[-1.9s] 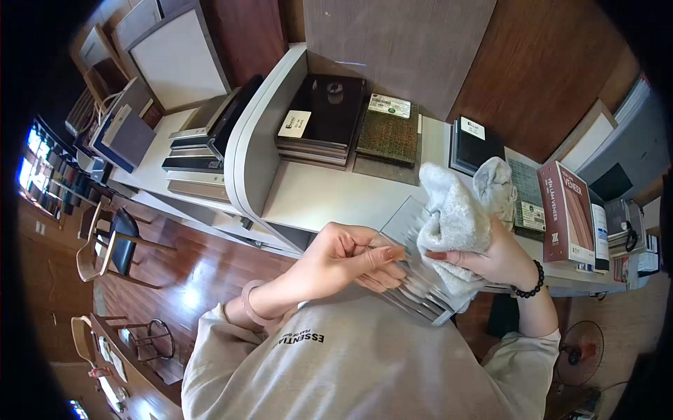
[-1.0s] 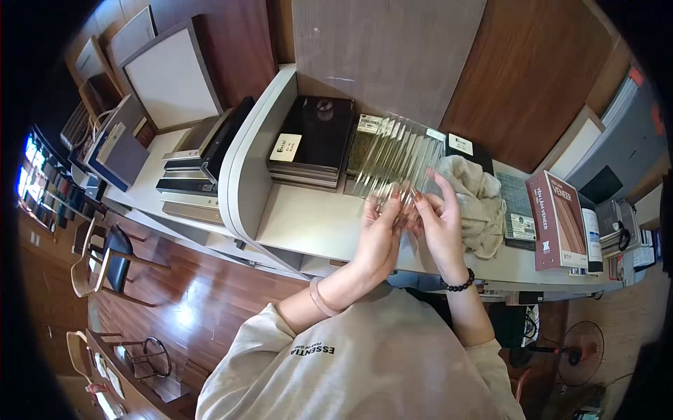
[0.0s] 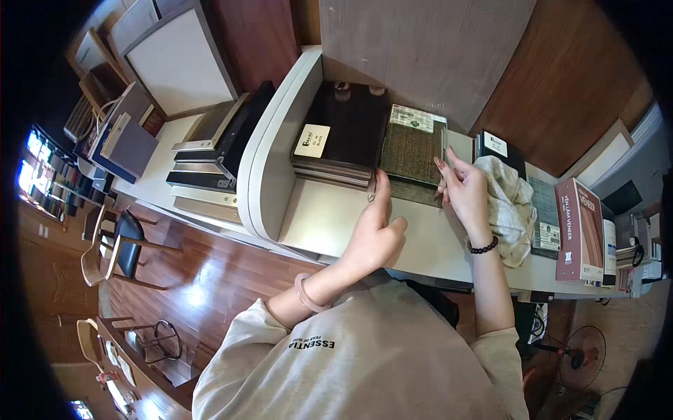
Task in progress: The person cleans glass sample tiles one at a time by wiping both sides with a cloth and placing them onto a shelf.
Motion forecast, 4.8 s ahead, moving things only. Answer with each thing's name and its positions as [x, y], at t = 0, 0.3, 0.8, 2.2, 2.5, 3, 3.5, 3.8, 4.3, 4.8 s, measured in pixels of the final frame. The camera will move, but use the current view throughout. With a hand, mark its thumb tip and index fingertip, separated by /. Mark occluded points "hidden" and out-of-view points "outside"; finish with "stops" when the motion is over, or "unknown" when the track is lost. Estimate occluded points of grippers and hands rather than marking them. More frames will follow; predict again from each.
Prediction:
pale green crosshatch glass tile: [545, 214] [545, 214] [545, 214] [545, 214] [545, 214] [545, 214] [545, 214] [545, 214] [555, 216] [567, 206]
left hand: [398, 221]/[378, 173] [401, 222]/[378, 172] [405, 223]/[379, 173] outside outside outside outside [594, 303]/[605, 276] [539, 248]/[537, 237] [540, 232]/[538, 245]
right hand: [438, 164]/[445, 148] [425, 180]/[444, 147] [421, 182]/[444, 148] [535, 248]/[548, 230] [536, 248]/[546, 232] [538, 248]/[547, 232] [544, 253]/[554, 230] [541, 252]/[547, 232] [562, 242]/[564, 227] [581, 234]/[583, 220]

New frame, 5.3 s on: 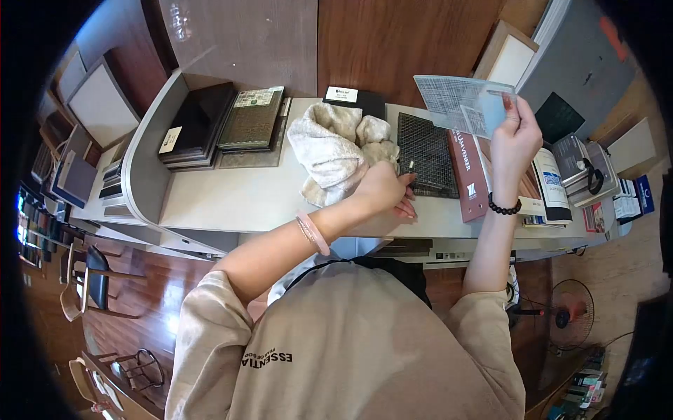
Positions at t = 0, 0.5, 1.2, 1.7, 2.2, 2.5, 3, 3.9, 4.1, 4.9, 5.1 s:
pale green crosshatch glass tile: [465, 105] [408, 171] [223, 233] [186, 214] [186, 261] [212, 251] [239, 218] [256, 213] [259, 212] [246, 212] [243, 215]
fluffy white towel: [327, 150] [327, 150] [327, 150] [300, 113] [176, 181] [193, 174] [259, 119] [252, 141] stops
small greyish cloth: [376, 142] [376, 142] [376, 142] [376, 142] [376, 142] [376, 142] [371, 145] [361, 153] [287, 158] [323, 155] [222, 149]
left hand: [417, 176]/[409, 200] [351, 160]/[420, 226] [174, 185]/[245, 198] [145, 176]/[189, 174] [163, 180]/[182, 170] [174, 180]/[217, 171] [174, 169]/[254, 166] [212, 165]/[276, 168] [213, 166]/[272, 166] [202, 168]/[255, 163] [200, 171]/[242, 159]
right hand: [508, 104]/[507, 93] [482, 125]/[455, 109] [337, 128]/[338, 113] [299, 95]/[318, 82] [167, 232]/[142, 215] [191, 200]/[175, 187] [329, 92]/[346, 74] [366, 148]/[381, 123] [297, 161]/[289, 119] [322, 157]/[329, 121] [244, 188]/[220, 162]

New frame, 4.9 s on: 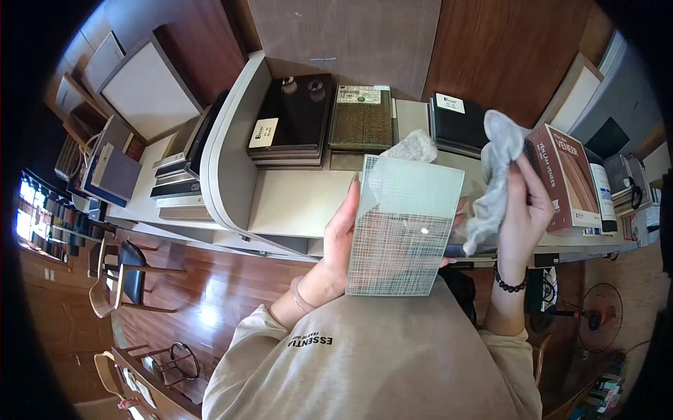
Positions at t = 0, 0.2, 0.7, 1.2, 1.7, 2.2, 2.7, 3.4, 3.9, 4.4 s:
pale green crosshatch glass tile: [404, 226] [397, 229] [399, 221] [397, 195] [380, 192] [357, 211] [267, 140] [354, 159] [381, 219] [375, 289]
fluffy white towel: [413, 148] [413, 148] [413, 148] [413, 148] [404, 134] [389, 114] [305, 197] [437, 205] [538, 178] [333, 191]
small greyish cloth: [493, 178] [422, 164] [414, 154] [389, 189] [477, 172] stops
left hand: [366, 176]/[428, 177] [353, 178]/[413, 171] [351, 172]/[404, 168] [345, 151]/[398, 149] [320, 137]/[394, 119] [282, 180]/[337, 154] [251, 150]/[326, 128] [290, 177]/[348, 109] [312, 162]/[400, 140] [322, 239]/[318, 178]
right hand: [492, 181]/[499, 148] [441, 208]/[428, 180] [410, 225]/[388, 209] [409, 227]/[383, 210] [449, 186]/[447, 152] [394, 181]/[404, 120] [314, 280]/[285, 233] [446, 190]/[441, 162] [561, 196]/[566, 186] [343, 250]/[319, 195]

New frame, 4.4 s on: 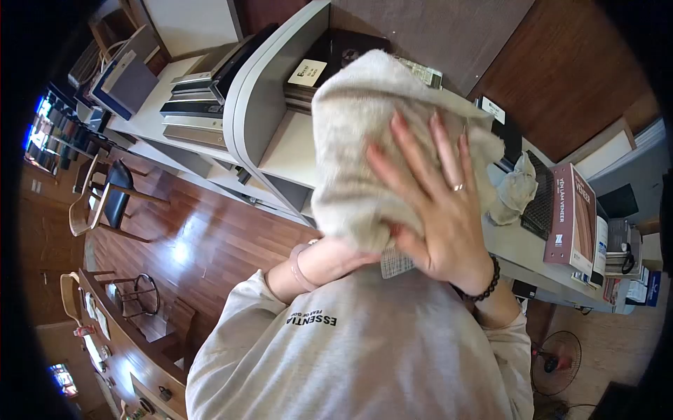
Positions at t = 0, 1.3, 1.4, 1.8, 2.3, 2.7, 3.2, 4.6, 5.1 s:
pale green crosshatch glass tile: [395, 262] [407, 146] [409, 133] [416, 104] [415, 98] [411, 89] stops
fluffy white towel: [384, 147] [479, 165] stops
left hand: [357, 193]/[365, 130] [354, 78]/[404, 96] [353, 79]/[398, 96] [392, 169]/[372, 107] [398, 160]/[374, 105] [379, 164]/[362, 114] [392, 153]/[368, 105] [586, 325]/[615, 297] unknown
right hand: [380, 211]/[372, 145] [432, 164]/[421, 153] [438, 153]/[429, 144] [440, 122]/[438, 119] [410, 127]/[439, 106] [407, 121]/[436, 99] [402, 119]/[410, 94] [522, 214]/[542, 193] [541, 221]/[553, 204]

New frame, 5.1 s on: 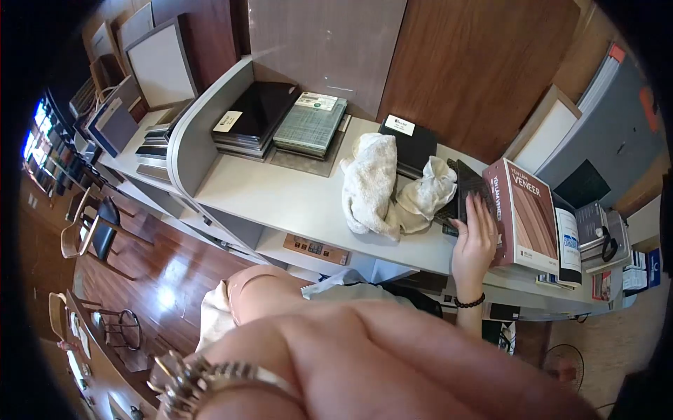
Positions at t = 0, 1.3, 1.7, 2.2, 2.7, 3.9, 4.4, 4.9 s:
dark woven mesh glass tile: [473, 194] [284, 216] [256, 184] [229, 173] [242, 191] [285, 167] [324, 172] [281, 133]
fluffy white towel: [370, 184] [370, 184] [355, 167] [337, 157] stops
small greyish cloth: [426, 194] [426, 194] [426, 194] [422, 188] [237, 127] [344, 181] [367, 200] [292, 187]
left hand: outside [257, 183]/[328, 202] [229, 153]/[286, 158] [205, 139]/[258, 148] [217, 144]/[262, 145] [251, 143]/[284, 140] [305, 157]/[318, 143] [287, 146]/[304, 105]
right hand: [462, 221]/[471, 199] [454, 185]/[459, 178] [357, 185]/[368, 165] [411, 196]/[428, 184] [254, 147]/[246, 104] [377, 191]/[385, 150] [366, 176]/[349, 156] [289, 196]/[304, 144]

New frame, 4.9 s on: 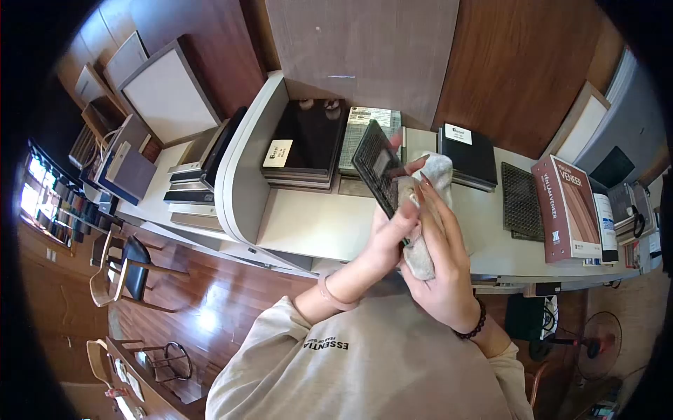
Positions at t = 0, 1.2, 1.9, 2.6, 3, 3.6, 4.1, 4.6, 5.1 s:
dark woven mesh glass tile: [382, 176] [359, 217] [311, 232] [302, 227] [328, 174] [405, 184] [381, 208] [348, 220] [314, 213]
fluffy white towel: [437, 176] [437, 176] [314, 158] [324, 190] [355, 218] [462, 234] [505, 214] [361, 173] [362, 201]
small greyish cloth: [416, 241] [487, 206] [477, 215] stops
left hand: [420, 206]/[398, 140] [295, 185]/[384, 161] [258, 188]/[337, 172] [258, 182]/[326, 157] [300, 167]/[377, 160] [378, 236]/[393, 167] [313, 184]/[383, 145] [284, 187]/[351, 156] [255, 185]/[336, 159]
right hand: [406, 246]/[421, 193] [482, 217]/[491, 185] [337, 197]/[332, 142] [325, 205]/[307, 159] [358, 284]/[334, 244] [483, 187]/[473, 175] [514, 193]/[512, 169] [352, 182]/[347, 125] [342, 261]/[326, 212]

